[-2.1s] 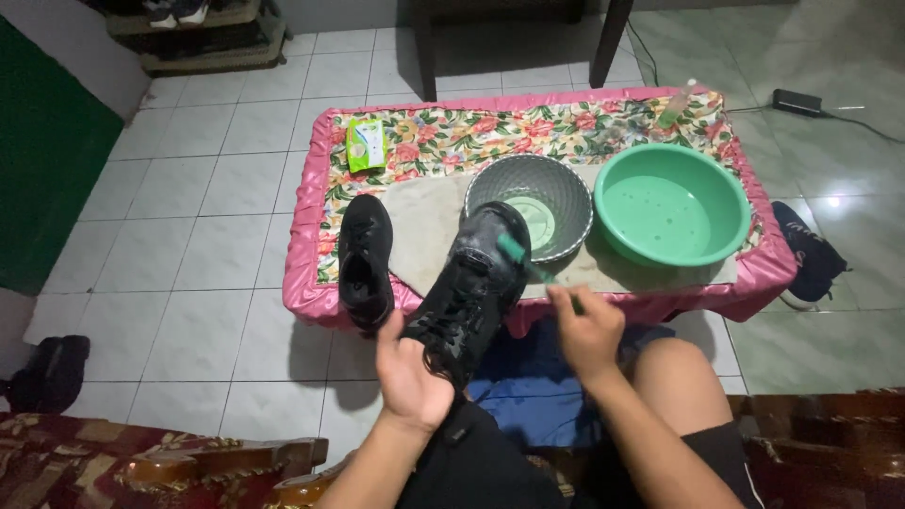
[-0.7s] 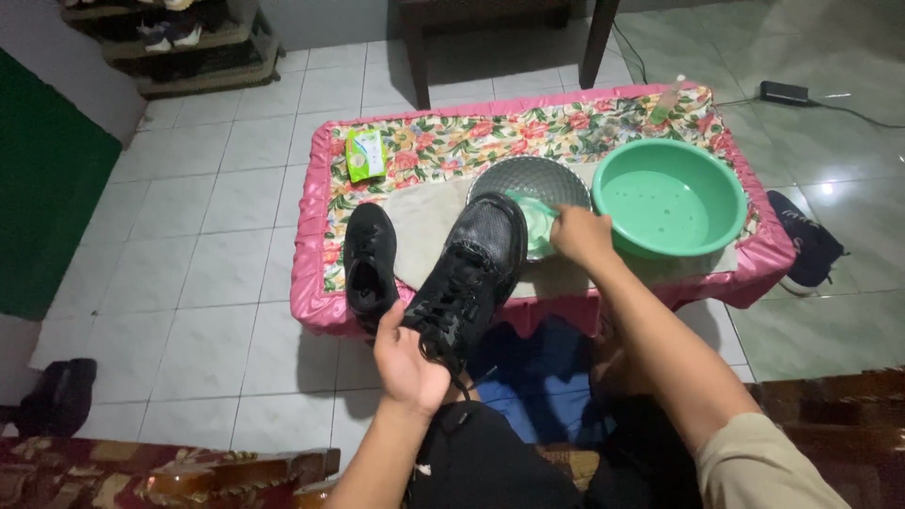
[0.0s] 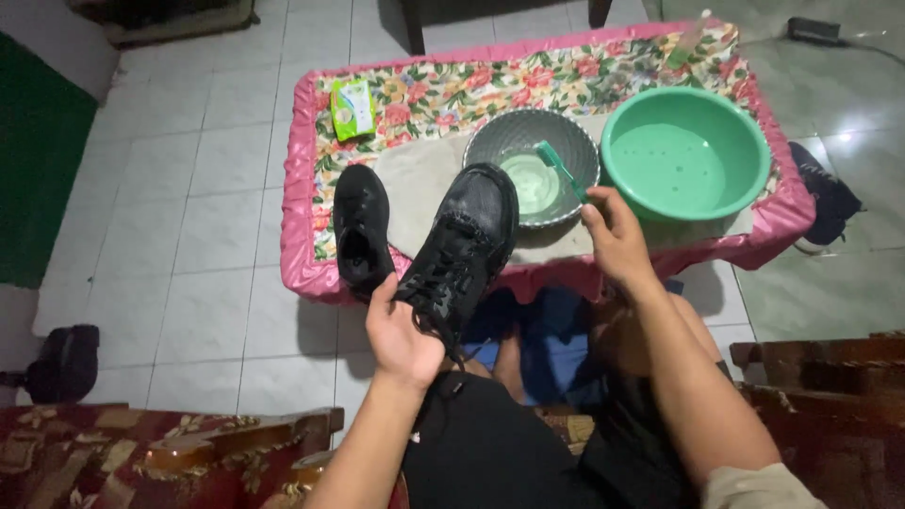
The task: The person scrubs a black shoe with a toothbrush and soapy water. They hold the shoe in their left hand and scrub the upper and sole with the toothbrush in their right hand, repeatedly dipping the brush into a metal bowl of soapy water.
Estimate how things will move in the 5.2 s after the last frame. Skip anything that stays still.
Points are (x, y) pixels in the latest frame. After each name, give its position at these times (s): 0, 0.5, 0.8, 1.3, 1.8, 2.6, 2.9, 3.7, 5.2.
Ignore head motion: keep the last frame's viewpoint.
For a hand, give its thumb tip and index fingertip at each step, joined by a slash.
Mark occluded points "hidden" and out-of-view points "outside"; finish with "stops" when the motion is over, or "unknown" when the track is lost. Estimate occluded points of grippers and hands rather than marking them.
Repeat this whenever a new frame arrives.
black lace-up sneaker: (460, 254) (464, 257) (478, 263) (458, 261) (468, 257) (467, 263) (461, 267) (447, 283) (463, 295)
green toothbrush: (566, 174) (532, 243) (552, 204) (501, 247) (519, 244) (506, 261) (479, 285) (507, 265) (442, 328)
left hand: (400, 270)/(430, 245) (405, 273)/(437, 253) (426, 278)/(455, 260) (424, 281)/(443, 278) (386, 273)/(438, 251) (402, 307)/(447, 297) (465, 322)/(470, 315) (518, 354)/(489, 369) (517, 350)/(508, 354)
right hand: (590, 209)/(586, 196) (562, 252)/(560, 239) (580, 220)/(582, 213) (537, 259)/(540, 249) (556, 254)/(556, 246) (543, 263)/(553, 253) (515, 289)/(526, 277) (539, 272)/(551, 260) (476, 318)/(489, 300)

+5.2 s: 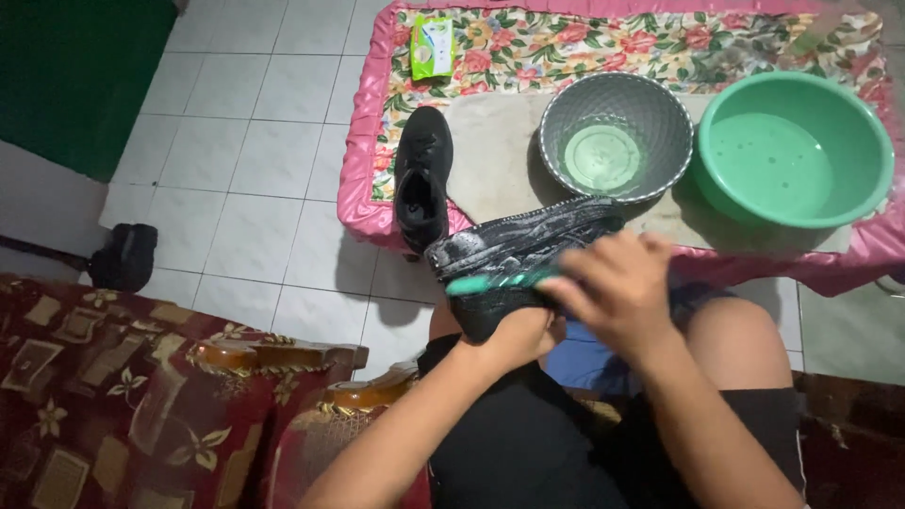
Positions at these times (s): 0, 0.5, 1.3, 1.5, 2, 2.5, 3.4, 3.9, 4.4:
black lace-up sneaker: (516, 257) (508, 246) (506, 249) (510, 245) (518, 242) (508, 249) (519, 251) (530, 236) (528, 236)
green toothbrush: (503, 281) (536, 280) (563, 255) (559, 262) (606, 233) (560, 268) (571, 279) (567, 259) (606, 230)
left hand: (561, 323)/(550, 325) (560, 319)/(531, 325) (561, 329)/(533, 336) (567, 320)/(537, 326) (564, 324)/(526, 333) (555, 324)/(541, 314) (567, 330)/(535, 339) (571, 319)/(541, 291) (561, 322)/(532, 290)
right hand: (542, 278)/(560, 263) (565, 281)/(586, 260) (591, 256)/(614, 245) (589, 269)/(609, 255) (623, 246)/(642, 239) (593, 271)/(611, 261) (598, 276)/(618, 261) (589, 262)/(609, 254) (633, 235)/(659, 236)

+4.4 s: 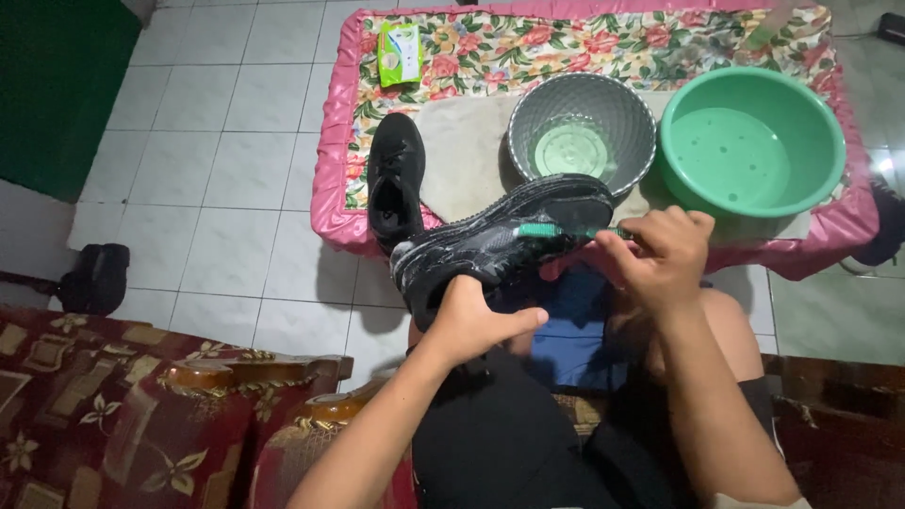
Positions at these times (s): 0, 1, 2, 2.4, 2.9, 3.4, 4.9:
black lace-up sneaker: (495, 243) (500, 245) (496, 209) (486, 210) (529, 251) (560, 271) (552, 146)
green toothbrush: (570, 232) (531, 271) (574, 207) (515, 250) (558, 255) (589, 277) (584, 180)
left hand: (532, 325)/(504, 296) (532, 330)/(509, 308) (414, 232)/(464, 205) (406, 236)/(453, 208) (494, 280)/(518, 258) (525, 308)/(549, 281) (526, 169)/(544, 154)
right hand: (595, 235)/(620, 234) (557, 273)/(581, 259) (601, 226)/(605, 240) (543, 273)/(552, 275) (590, 291)/(592, 314) (622, 319)/(622, 343) (596, 222)/(591, 242)

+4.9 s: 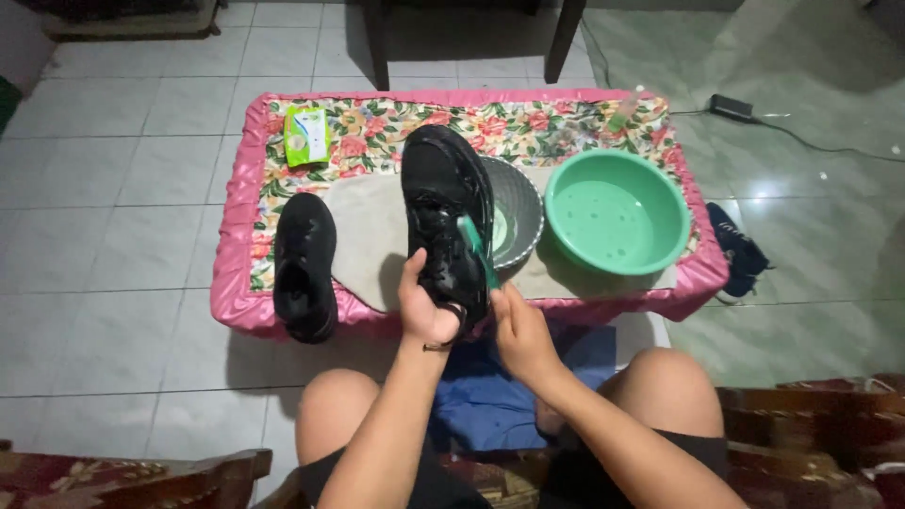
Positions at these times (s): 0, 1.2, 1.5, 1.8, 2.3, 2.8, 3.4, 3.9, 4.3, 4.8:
black lace-up sneaker: (448, 226) (391, 236) (388, 238) (425, 253) (421, 253) (429, 253) (426, 250) (401, 231) (398, 235) (425, 241)
green toothbrush: (481, 254) (495, 220) (462, 298) (460, 248) (461, 250) (464, 254) (460, 252) (447, 302) (449, 306) (470, 256)
left hand: (426, 249)/(443, 233) (364, 262)/(381, 239) (361, 262)/(376, 240) (401, 271)/(416, 250) (413, 270)/(423, 257) (415, 270)/(430, 258) (408, 268)/(426, 255) (366, 264)/(388, 239) (339, 266)/(382, 240) (356, 270)/(406, 243)
right hand: (495, 293)/(493, 311) (518, 259)/(507, 254) (499, 326)/(485, 315) (490, 285)/(481, 269) (490, 283)/(489, 268) (491, 284)/(492, 270) (491, 284)/(490, 270) (484, 320)/(479, 305) (486, 328)/(485, 311) (502, 286)/(501, 269)

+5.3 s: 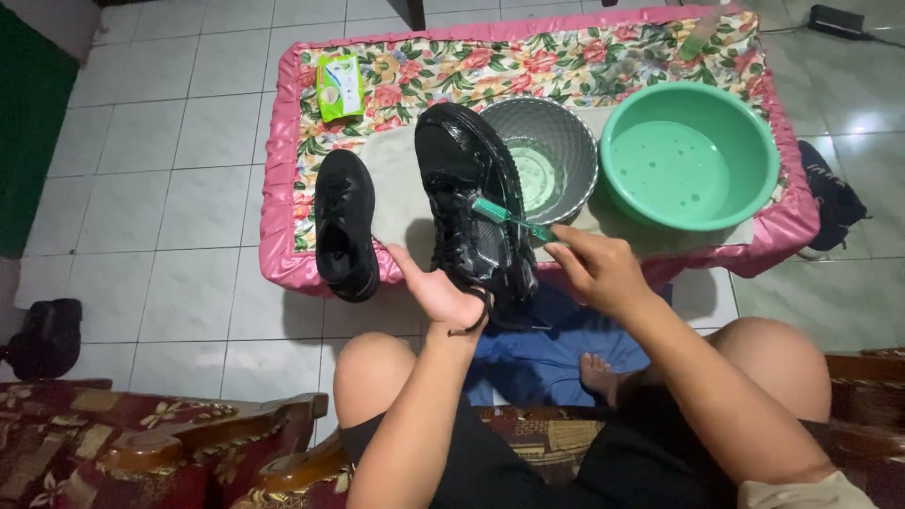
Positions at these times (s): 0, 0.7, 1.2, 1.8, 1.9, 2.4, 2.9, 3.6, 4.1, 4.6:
black lace-up sneaker: (474, 209) (479, 218) (466, 196) (486, 211) (488, 213) (496, 217) (508, 213) (467, 199) (433, 202) (479, 208)
green toothbrush: (515, 221) (515, 219) (532, 258) (502, 260) (500, 252) (498, 250) (496, 254) (592, 179) (547, 172) (580, 157)
left hand: (388, 239)/(443, 207) (414, 245)/(466, 217) (403, 241)/(437, 207) (410, 237)/(459, 208) (413, 234)/(468, 209) (419, 225)/(481, 210) (409, 229)/(491, 211) (367, 223)/(443, 199) (338, 228)/(414, 199) (387, 223)/(463, 197)
right hand: (551, 249)/(550, 235) (549, 251)/(549, 235) (572, 268)/(566, 255) (543, 282)/(537, 267) (539, 269)/(540, 257) (540, 270)/(535, 256) (533, 271)/(527, 257) (622, 207)/(618, 195) (566, 191)/(561, 179) (607, 176)/(606, 185)

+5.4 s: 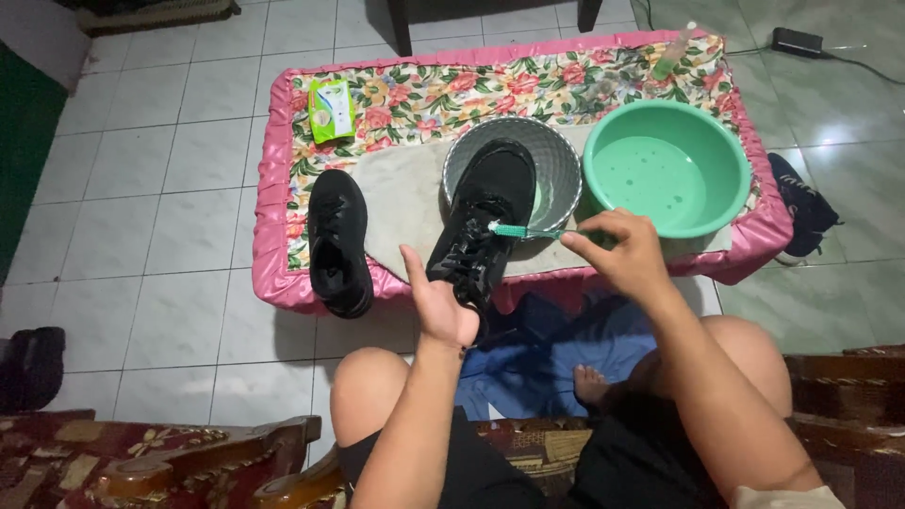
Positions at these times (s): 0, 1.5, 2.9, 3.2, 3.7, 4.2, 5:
black lace-up sneaker: (482, 229) (491, 256) (467, 258) (475, 249) (490, 246) (495, 241) (500, 244)
green toothbrush: (537, 233) (562, 217) (561, 200) (568, 203) (552, 227) (552, 210) (567, 194)
left hand: (398, 242)/(464, 221) (433, 227)/(447, 247) (520, 302)/(506, 327) (479, 290)/(497, 323) (418, 256)/(458, 241) (410, 249)/(475, 234) (413, 236)/(486, 228)
right hand: (562, 236)/(574, 233) (592, 221)/(609, 219) (589, 220)/(598, 228) (591, 221)/(605, 224) (580, 240)/(596, 235) (574, 226)/(588, 233) (592, 218)/(595, 230)

